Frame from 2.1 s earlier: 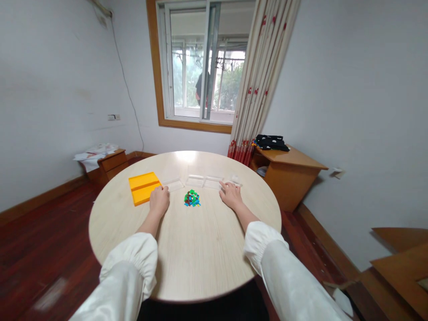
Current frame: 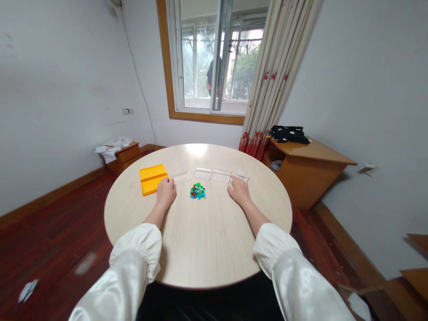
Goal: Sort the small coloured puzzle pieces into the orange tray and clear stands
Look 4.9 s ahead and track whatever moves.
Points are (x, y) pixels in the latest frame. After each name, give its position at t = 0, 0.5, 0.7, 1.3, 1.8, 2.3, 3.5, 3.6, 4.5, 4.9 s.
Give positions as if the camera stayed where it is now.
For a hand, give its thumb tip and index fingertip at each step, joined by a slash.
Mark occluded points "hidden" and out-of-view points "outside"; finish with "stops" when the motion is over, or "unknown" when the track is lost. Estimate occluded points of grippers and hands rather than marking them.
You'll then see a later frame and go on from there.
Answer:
left hand: (173, 184)/(173, 185) (174, 184)/(174, 185) (176, 184)/(176, 184) (175, 184)/(176, 185) (175, 184)/(177, 185) (176, 184)/(177, 185) (173, 185)/(175, 184) (173, 185)/(175, 185) (172, 192)/(174, 193) (180, 184)/(180, 180)
right hand: (230, 185)/(231, 177) (230, 185)/(231, 177) (228, 184)/(227, 177) (209, 195)/(202, 195) (206, 197)/(202, 197) (208, 189)/(205, 189) (210, 183)/(207, 182) stops

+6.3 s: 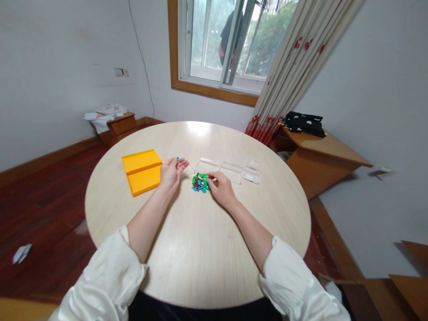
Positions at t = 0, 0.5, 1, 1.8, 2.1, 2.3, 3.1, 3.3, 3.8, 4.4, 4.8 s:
small blue puzzle piece: (178, 159) (161, 162) (149, 170) stops
small blue puzzle piece: hidden hidden hidden (206, 176) (206, 175) (202, 169) (158, 160) hidden hidden hidden (149, 168)
left hand: (176, 158)/(177, 158) (161, 161)/(160, 160) (167, 151)/(169, 161) (209, 178)/(205, 184) (208, 176)/(203, 183) (203, 169)/(200, 174) (161, 161)/(159, 160) (158, 163)/(159, 158) (149, 159)/(162, 154) (162, 156)/(167, 159) (181, 158)/(181, 163)
right hand: (208, 179)/(204, 176) (201, 184)/(197, 180) (200, 187)/(197, 184) (208, 176)/(206, 180) (208, 176)/(206, 180) (208, 176)/(205, 179) (208, 178)/(206, 182) (207, 180)/(203, 181) (203, 184)/(200, 182) (203, 186)/(200, 185) (204, 182)/(201, 184)

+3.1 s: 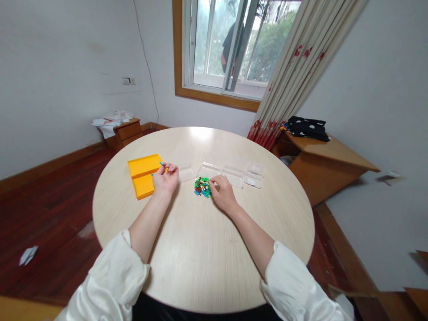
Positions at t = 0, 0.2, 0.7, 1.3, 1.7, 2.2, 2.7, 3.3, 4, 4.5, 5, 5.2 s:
small blue puzzle piece: (162, 164) hidden hidden hidden (153, 172) stops
small brown puzzle piece: hidden hidden hidden hidden hidden (206, 181) (187, 165) (178, 168) stops
left hand: (164, 166)/(162, 165) (161, 167)/(162, 163) (154, 164)/(165, 159) (165, 161)/(170, 163) (184, 162)/(184, 167) (209, 179)/(201, 187) (187, 164)/(185, 168) (179, 165)/(180, 168) (180, 163)/(183, 169) (211, 177)/(201, 185) (208, 173)/(204, 185) (210, 176)/(204, 186)
right hand: (210, 182)/(208, 186) (209, 184)/(206, 185) (205, 188)/(203, 186) (205, 190)/(202, 189) (206, 186)/(203, 187) (207, 182)/(205, 186) (203, 188)/(200, 185) (200, 193)/(198, 191) (203, 190)/(202, 192) (211, 181)/(209, 184) (210, 181)/(209, 180) (210, 181)/(208, 178)

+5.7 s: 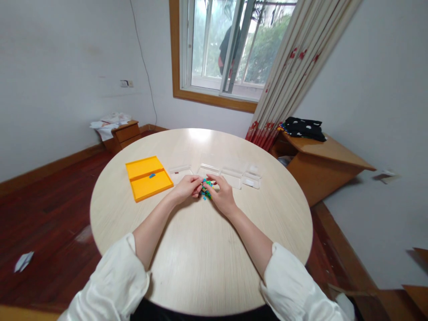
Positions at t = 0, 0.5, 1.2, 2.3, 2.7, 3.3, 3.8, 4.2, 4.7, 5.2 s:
small blue puzzle piece: (204, 180) (175, 166) hidden (157, 174) stops
small green puzzle piece: hidden hidden hidden (205, 180) (215, 172) stops
left hand: (208, 177)/(200, 186) (176, 167)/(175, 167) (160, 168)/(164, 168) (209, 179)/(204, 182) (205, 174)/(201, 177) (199, 170)/(196, 174) (199, 170)/(196, 174) (199, 170)/(196, 175) (204, 176)/(200, 182) (210, 180)/(204, 188)
right hand: (206, 184)/(205, 176) (207, 187)/(206, 189) (207, 186)/(206, 189) (206, 185)/(202, 184) (216, 178)/(211, 175) (218, 183)/(210, 181) (213, 188)/(206, 188) (209, 188)/(205, 189) (209, 188)/(207, 189) (208, 184)/(205, 184)

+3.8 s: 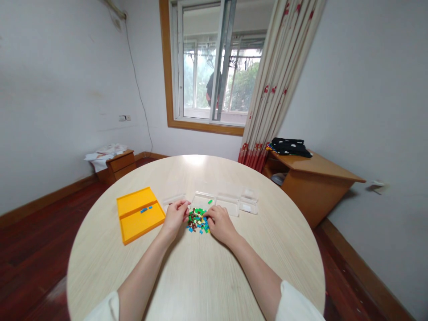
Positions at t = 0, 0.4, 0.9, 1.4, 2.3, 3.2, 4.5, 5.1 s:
small blue puzzle piece: hidden hidden hidden (200, 214) (149, 200) (151, 210) stops
small blue puzzle piece: hidden hidden hidden hidden hidden hidden (196, 211) (155, 199)
left hand: (193, 201)/(191, 205) (193, 201)/(190, 205) (199, 207)/(195, 213) (204, 211)/(199, 220) (150, 199)/(150, 199) (193, 203)/(187, 211) (199, 205)/(193, 216) (156, 199)/(155, 203)
right hand: (209, 218)/(202, 219) (205, 219)/(201, 220) (205, 219)/(203, 220) (203, 215)/(200, 215) (199, 221)/(196, 219) (199, 220)/(197, 220) (200, 214)/(198, 214) (190, 234)/(185, 229)

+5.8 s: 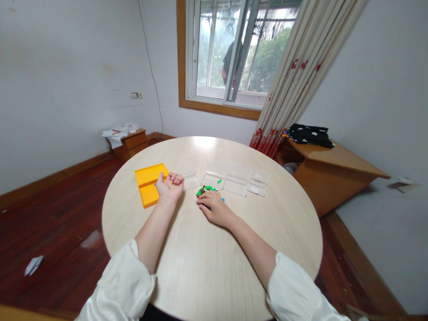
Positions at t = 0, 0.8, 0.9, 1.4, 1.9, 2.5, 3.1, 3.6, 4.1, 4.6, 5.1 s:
small blue puzzle piece: hidden (208, 188) (208, 189) (207, 187) (172, 176) (169, 179) (165, 183) (165, 183) hidden hidden hidden
small blue puzzle piece: hidden hidden hidden hidden hidden hidden (210, 190) (204, 180) (169, 177) (143, 194) (143, 194)
left hand: (164, 172)/(167, 177) (212, 193)/(210, 189) (213, 194)/(210, 190) (212, 189)/(208, 188) (174, 176)/(170, 177) (171, 169)/(172, 176) (216, 196)/(211, 188) (208, 180)/(204, 183) (171, 176)/(168, 177) (159, 176)/(163, 178) (164, 174)/(168, 177)
right hand: (199, 206)/(194, 206) (211, 189)/(210, 189) (211, 190)/(210, 189) (211, 190)/(208, 186) (202, 206)/(200, 205) (202, 202)/(201, 204) (211, 189)/(209, 191) (211, 190)/(208, 188) (203, 201)/(201, 201) stops

